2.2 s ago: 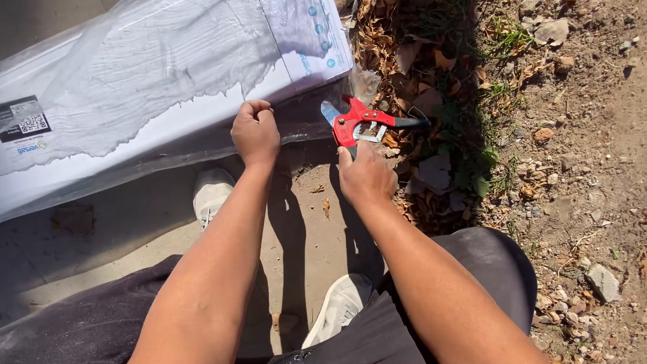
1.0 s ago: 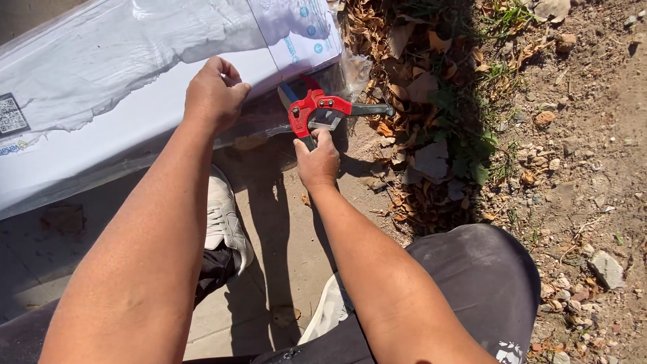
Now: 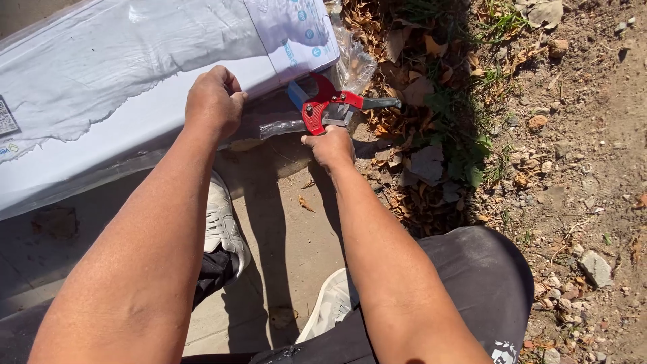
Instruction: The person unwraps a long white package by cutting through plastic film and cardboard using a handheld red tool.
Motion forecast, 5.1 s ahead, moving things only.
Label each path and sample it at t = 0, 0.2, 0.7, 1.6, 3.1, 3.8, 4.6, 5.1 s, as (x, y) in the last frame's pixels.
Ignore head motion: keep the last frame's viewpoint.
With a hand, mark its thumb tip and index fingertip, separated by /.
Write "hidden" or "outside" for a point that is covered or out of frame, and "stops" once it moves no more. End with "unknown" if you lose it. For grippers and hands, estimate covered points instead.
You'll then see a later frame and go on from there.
red pipe cutter: (323, 104) (325, 103) (344, 100) (309, 109) (322, 106) (349, 121) (366, 135) (355, 121)
long white plastic-wrapped package: (154, 83) (153, 81) (151, 83) (152, 84) (152, 77) (161, 83) (175, 89) (167, 84)
left hand: (243, 99)/(236, 96) (244, 99)/(236, 96) (246, 98)/(239, 96) (244, 103)/(237, 94) (244, 100)/(236, 97) (280, 82)/(275, 91) (311, 54)/(307, 53) (270, 80)/(277, 80)
right hand: (303, 143)/(314, 143) (305, 144)/(316, 143) (312, 140)/(325, 142) (288, 140)/(297, 146) (298, 136)/(305, 145) (323, 144)/(332, 149) (338, 156)/(344, 167) (331, 149)/(340, 161)

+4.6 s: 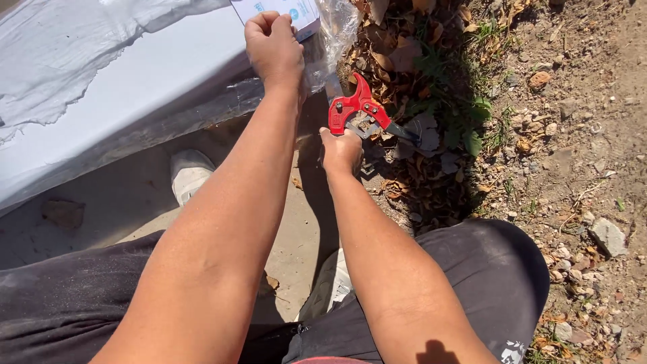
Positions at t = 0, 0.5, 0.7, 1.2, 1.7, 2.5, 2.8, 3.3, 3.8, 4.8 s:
red pipe cutter: (352, 106) (341, 92) (349, 89) (315, 77) (306, 74) (307, 66) (308, 63) outside (322, 71) (429, 26)
long white plastic-wrapped package: (139, 66) (132, 62) (133, 64) (137, 59) (138, 59) (125, 57) (121, 54) (136, 57) (124, 57) (137, 65)
left hand: (282, 18)/(278, 18) (242, 51)/(252, 52) (239, 53)/(250, 54) (257, 60)/(262, 57) (232, 40)/(225, 44) (229, 47)/(224, 50) (230, 46)/(223, 49) (236, 48)/(228, 49) (224, 42)/(224, 44) (249, 63)/(232, 59)
right hand: (324, 131)/(332, 142) (317, 124)/(327, 135) (323, 116)/(328, 129) (298, 112)/(307, 118) (290, 112)/(299, 118) (292, 108)/(303, 113) (294, 106)/(306, 113) (433, 24)/(450, 34) (305, 108)/(312, 114) (380, 56)/(384, 67)

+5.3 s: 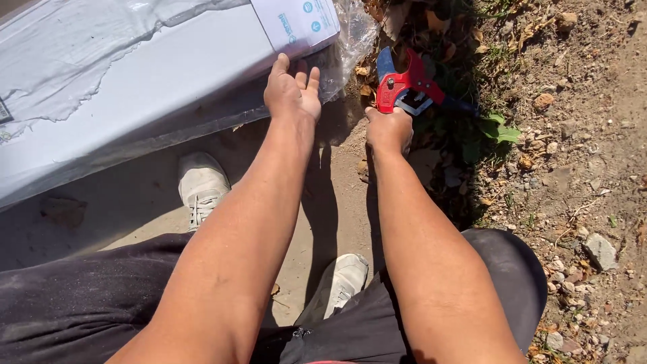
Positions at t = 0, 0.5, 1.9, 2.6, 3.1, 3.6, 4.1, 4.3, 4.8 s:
red pipe cutter: (404, 85) (390, 96) (349, 94) stops
left hand: (282, 55)/(282, 62) (287, 72)/(287, 71) (285, 76)/(290, 78) (290, 31)/(286, 37) (271, 77)/(257, 82) (272, 57)/(266, 62) outside (277, 25)/(284, 28) (271, 35)/(273, 32)
right hand: (368, 112)/(380, 115) (360, 127)/(369, 129) (319, 39)/(334, 9) (314, 79)/(316, 32) (334, 0)/(337, 7) outside (334, 32)/(346, 49) (357, 23)/(355, 38) (306, 69)/(320, 59)

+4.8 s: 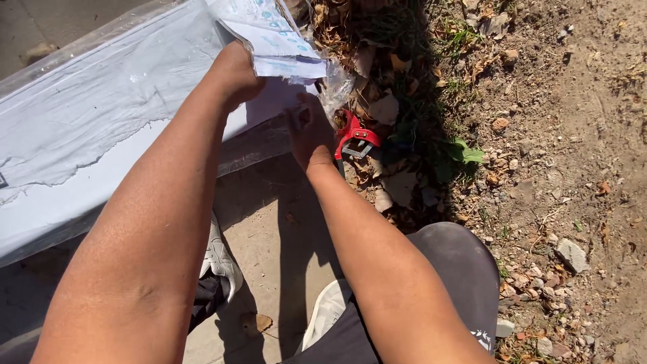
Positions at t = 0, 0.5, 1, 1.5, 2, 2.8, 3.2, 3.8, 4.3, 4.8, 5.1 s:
long white plastic-wrapped package: (147, 116) (145, 118) (192, 80) (192, 72) (154, 103) (137, 117) (141, 115) (143, 114) (143, 116) (134, 119) (132, 125)
left hand: (254, 76)/(255, 74) (256, 71)/(256, 69) (262, 76)/(267, 71) (272, 69)/(276, 63) (252, 68)/(253, 65) (256, 60)/(250, 58) (254, 60)/(248, 61) (252, 57)/(244, 64) (258, 47)/(248, 61) (231, 20)/(217, 27) (226, 16)/(198, 0)
right hand: (288, 105)/(300, 96) (302, 101)/(312, 93) (306, 106)/(313, 104) (304, 104)/(307, 105) (385, 86)/(398, 80) (295, 116)/(303, 107) (295, 112)/(304, 103) (290, 111)/(285, 114) (300, 117)/(306, 113) (290, 92)/(325, 64) (298, 71)/(308, 58)

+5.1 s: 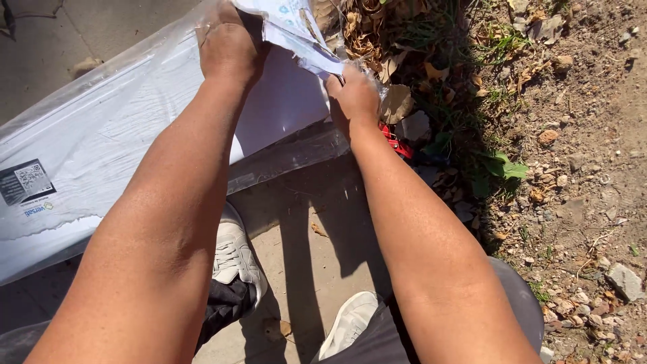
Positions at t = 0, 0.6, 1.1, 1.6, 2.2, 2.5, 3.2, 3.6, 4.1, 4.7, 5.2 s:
red pipe cutter: (395, 144) (395, 144) (395, 144) (395, 144) (395, 144) (395, 144) (395, 144) (395, 144) (395, 144) (395, 144) (382, 148)
long white plastic-wrapped package: (167, 136) (173, 127) (163, 128) (163, 124) (167, 124) (171, 122) (155, 123) (155, 121) (159, 118) (170, 118) (170, 114)
left hand: (257, 27)/(230, 13) outside outside outside outside outside (254, 8)/outside outside outside outside outside
right hand: (328, 81)/(337, 66) (352, 62)/(354, 74) (355, 66)/(356, 81) (356, 64)/(356, 73) (356, 69)/(356, 78) (359, 67)/(360, 78) (358, 65)/(357, 74) (359, 66)/(358, 76) (359, 64)/(357, 75) (356, 68)/(362, 72) (378, 164)/(389, 184)

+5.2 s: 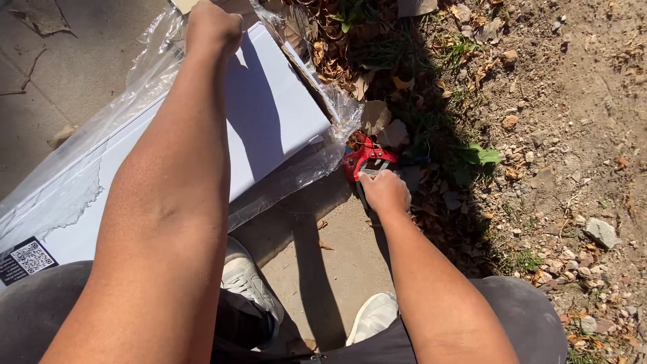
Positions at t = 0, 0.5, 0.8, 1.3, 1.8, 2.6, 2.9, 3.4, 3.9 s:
red pipe cutter: (365, 159) (361, 158) (360, 153) (361, 157) (360, 156) (352, 171) (337, 162) (335, 157) (339, 147)
long white plastic-wrapped package: (157, 167) (166, 177) (171, 173) (183, 182) (192, 190) (177, 191) (181, 190) (183, 187) (190, 185)
left hand: (232, 21)/(225, 22) (302, 153)/(291, 154) (308, 147)/(298, 142) (318, 147)/(310, 145) (312, 138)/(311, 151) (301, 142)/(301, 152) stops
right hand: (364, 174)/(377, 190) (353, 185)/(365, 182) (358, 189)/(365, 184) (355, 193)/(365, 187) (355, 193)/(365, 187) (349, 217)/(350, 210) (333, 208)/(330, 199) (335, 189)/(324, 195) (344, 192)/(340, 187)

